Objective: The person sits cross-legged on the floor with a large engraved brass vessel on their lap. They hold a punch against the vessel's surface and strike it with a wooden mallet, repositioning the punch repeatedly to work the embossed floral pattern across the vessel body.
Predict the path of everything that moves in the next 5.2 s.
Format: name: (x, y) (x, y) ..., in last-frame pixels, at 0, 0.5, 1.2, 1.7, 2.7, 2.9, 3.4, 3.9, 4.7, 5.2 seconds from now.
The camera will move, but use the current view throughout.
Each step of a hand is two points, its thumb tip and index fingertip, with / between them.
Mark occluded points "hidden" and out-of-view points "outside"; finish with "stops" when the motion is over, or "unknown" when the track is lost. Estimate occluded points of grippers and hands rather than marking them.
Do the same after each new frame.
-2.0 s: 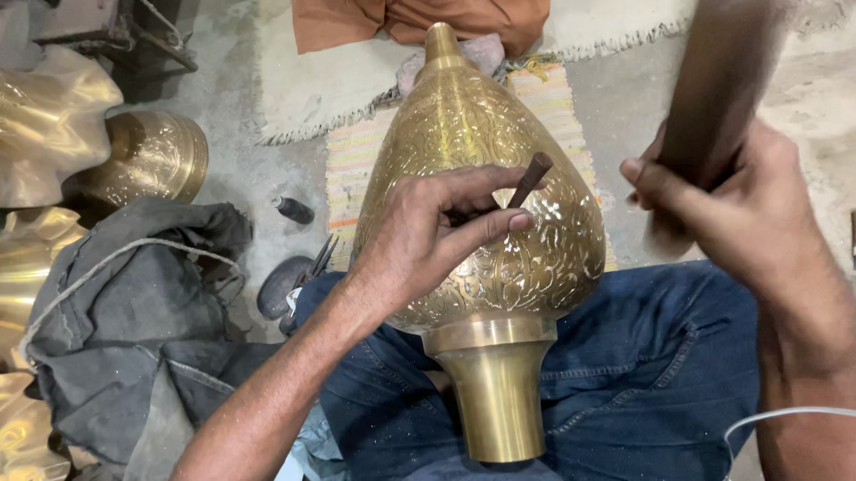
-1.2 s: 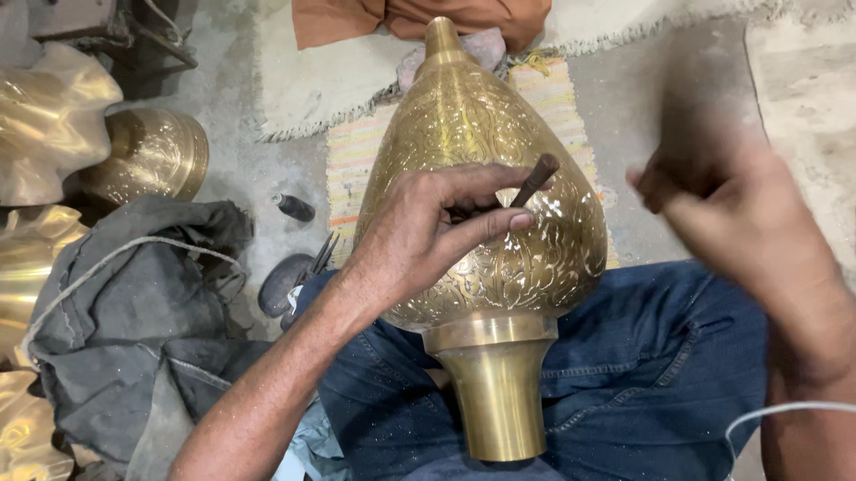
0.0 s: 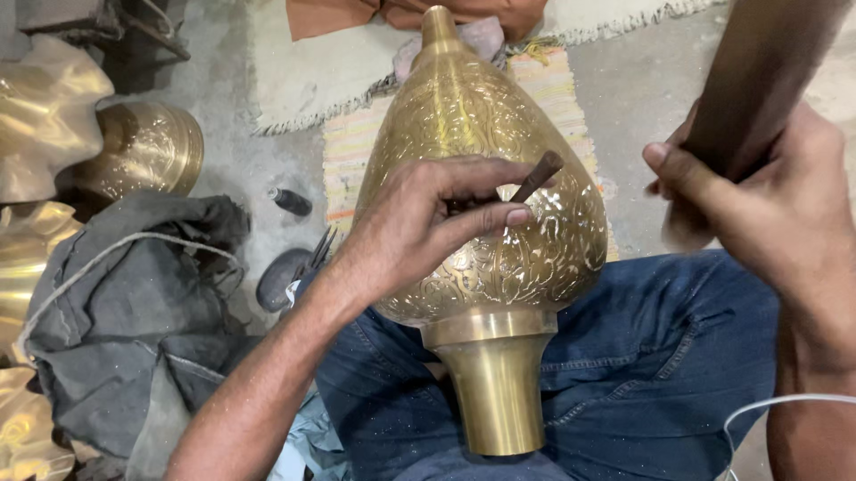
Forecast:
small dark metal punch: (535, 179) (534, 181) (417, 259) (487, 251) (504, 259) (499, 266) (506, 261) (511, 262) stops
wooden mallet: (749, 100) (707, 114) (598, 196) (605, 206) (644, 214) (627, 246) (646, 221) (745, 169) (715, 195) (639, 201)
left hand: (512, 222)/(523, 186) (517, 226)/(524, 189) (442, 268)/(430, 254) (501, 276)/(491, 239) (505, 284)/(495, 248) (502, 283)/(497, 256) (506, 284)/(499, 246) (506, 286)/(502, 248) stops
right hand: (659, 155)/(676, 141) (645, 179)/(671, 157) (626, 219)/(639, 194) (627, 231)/(637, 200) (667, 208)/(691, 181) (660, 239)/(668, 200) (663, 219)/(674, 179) (655, 215)/(682, 186) (662, 201)/(687, 158) (688, 210)/(707, 194)

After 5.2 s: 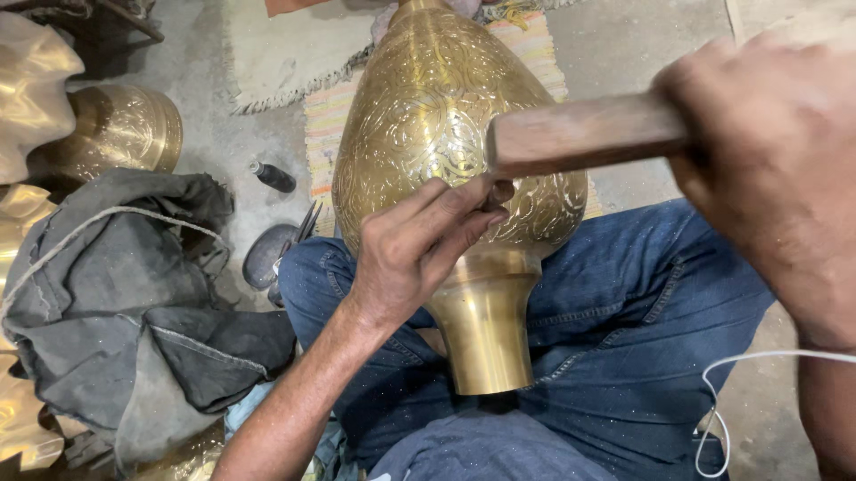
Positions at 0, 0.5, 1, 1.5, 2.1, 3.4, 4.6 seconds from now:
small dark metal punch: (498, 195) (497, 201) (501, 198) (512, 200) (515, 210) (529, 194) (527, 194)
wooden mallet: (618, 132) (615, 150) (627, 153) (697, 140) (640, 192) (634, 155) (643, 165)
left hand: (494, 223)/(487, 179) (494, 226)/(493, 174) (495, 225)/(502, 174) (492, 230)/(502, 179) (499, 237)/(518, 187) (502, 227)/(523, 189) (503, 227)/(524, 182)
right hand: (666, 137)/(683, 116) (656, 149)/(661, 118) (646, 143)/(645, 115) (632, 149)/(663, 121) (641, 147)/(678, 131) (644, 145)/(656, 127) (648, 130)/(678, 133)

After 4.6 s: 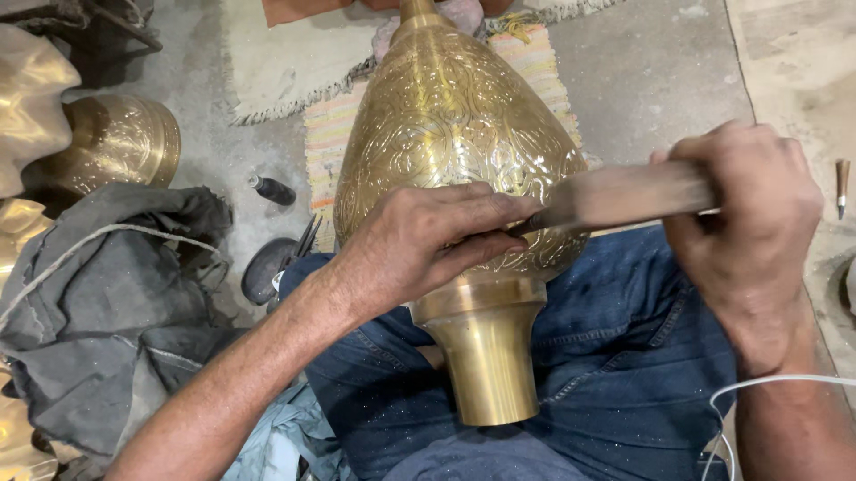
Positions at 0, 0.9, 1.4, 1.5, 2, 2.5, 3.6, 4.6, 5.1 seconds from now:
small dark metal punch: (534, 223) (530, 223) (529, 221) (544, 218) (546, 209) (545, 205) (537, 203) (538, 207) (528, 212)
wooden mallet: (651, 192) (639, 186) (637, 181) (748, 140) (769, 128) (774, 126) (635, 154) (646, 178) (698, 169)
right hand: (657, 158)/(687, 161) (674, 178)/(680, 167) (661, 162)/(673, 154) (666, 151)/(688, 145) (661, 163)/(676, 151) (673, 140)/(688, 154) (660, 137)/(678, 134) (665, 180)/(672, 153) (654, 188)/(679, 189)

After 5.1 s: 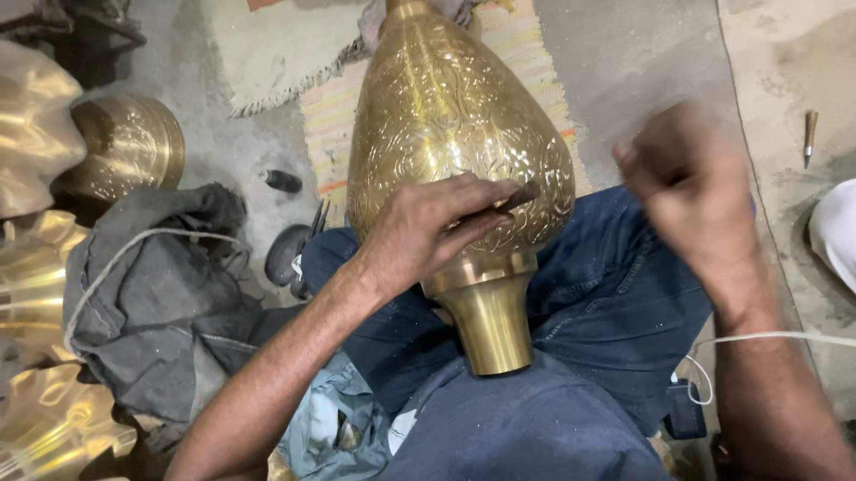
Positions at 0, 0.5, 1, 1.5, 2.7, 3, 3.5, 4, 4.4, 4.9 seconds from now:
small dark metal punch: (516, 198) (509, 205) (497, 212) (498, 213) (510, 195) (501, 204) (513, 194) (514, 195) (506, 201) (515, 192)
wooden mallet: (662, 147) (602, 173) (584, 182) (586, 183) (695, 124) (584, 172) (668, 146) (654, 146) (594, 169) (626, 151)
left hand: (498, 224)/(512, 193) (493, 233)/(507, 199) (494, 232)/(503, 197) (492, 231)/(498, 209) (489, 227)/(498, 194) (492, 226)/(503, 194) (493, 226)/(506, 191) (492, 229)/(504, 196) (495, 225)/(504, 193) (494, 224)/(508, 187)
right hand: (625, 166)/(647, 165) (616, 190)/(614, 157) (608, 168)/(618, 165) (604, 179)/(608, 166) (622, 145)/(640, 144) (613, 176)/(615, 156) (611, 144)/(634, 154) (604, 160)/(628, 155) (622, 162)/(634, 151) (602, 167)/(630, 145)

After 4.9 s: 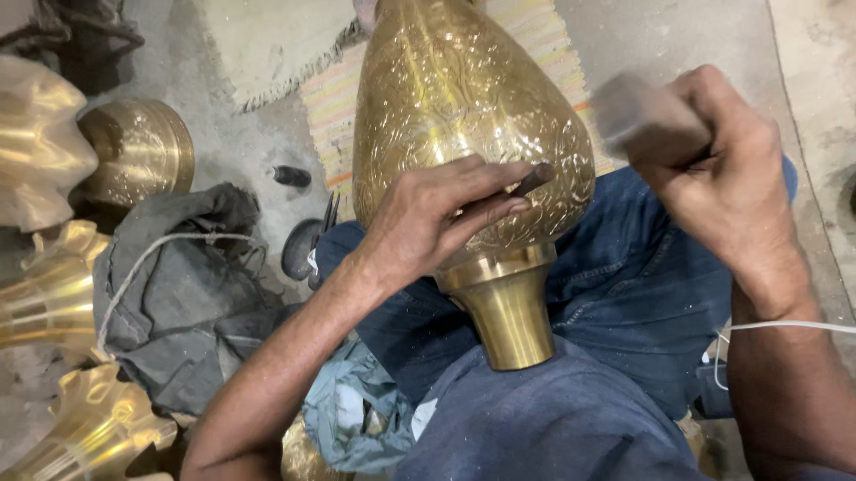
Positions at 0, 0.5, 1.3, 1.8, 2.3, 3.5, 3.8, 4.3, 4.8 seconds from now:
small dark metal punch: (531, 180) (528, 179) (531, 180) (532, 189) (515, 169) (535, 174) (527, 180) stops
wooden mallet: (655, 127) (747, 92) (753, 98) (695, 103) (579, 143) (636, 139) (617, 146) (615, 139) (610, 139)
right hand: (627, 146)/(660, 119) (644, 129)/(664, 132) (649, 120)/(669, 127) (632, 144)/(664, 126) (613, 173)/(618, 144) (639, 145)/(651, 134) (647, 148)/(641, 134) (648, 152)/(650, 128) (642, 151)/(642, 118)

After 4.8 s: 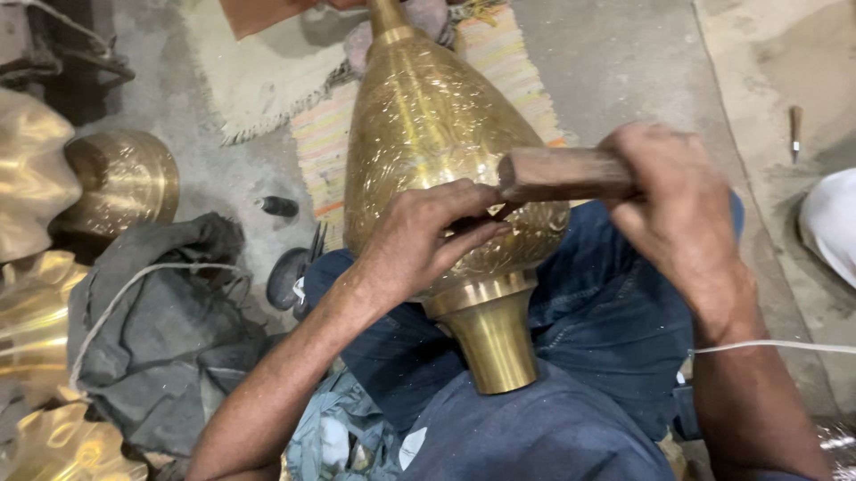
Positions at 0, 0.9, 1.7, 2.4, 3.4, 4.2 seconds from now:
wooden mallet: (582, 175) (657, 146) (712, 122) (600, 173) (607, 165) (646, 152)
right hand: (611, 186)/(609, 157) (617, 153)/(640, 152) (636, 147)/(649, 152) (623, 175)/(623, 159) (618, 174)/(631, 151) (605, 171)/(635, 142)

